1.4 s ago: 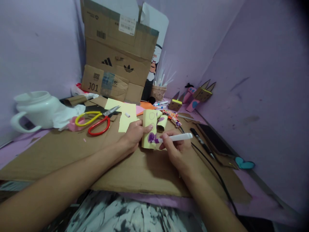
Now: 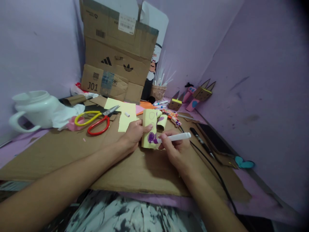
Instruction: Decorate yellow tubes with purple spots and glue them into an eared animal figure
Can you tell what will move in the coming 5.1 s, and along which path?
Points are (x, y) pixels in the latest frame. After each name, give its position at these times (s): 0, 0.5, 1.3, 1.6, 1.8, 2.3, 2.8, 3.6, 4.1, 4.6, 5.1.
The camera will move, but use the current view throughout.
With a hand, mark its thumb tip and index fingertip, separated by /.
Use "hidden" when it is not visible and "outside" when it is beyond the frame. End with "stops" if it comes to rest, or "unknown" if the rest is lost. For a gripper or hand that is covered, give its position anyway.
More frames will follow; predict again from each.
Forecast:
white marker with purple tip: (172, 138) (175, 137) (180, 136) (181, 135) (182, 135) (179, 135) (180, 134) stops
left hand: (155, 127)/(153, 125) (155, 126)/(153, 125) (157, 129)/(155, 124) (155, 131)/(156, 125) (153, 137)/(156, 126) stops
right hand: (161, 134)/(159, 140) (165, 132)/(162, 136) (171, 130)/(167, 131) (172, 129)/(169, 129) (173, 129)/(170, 129) (169, 130)/(166, 131) (170, 129)/(167, 130) stops

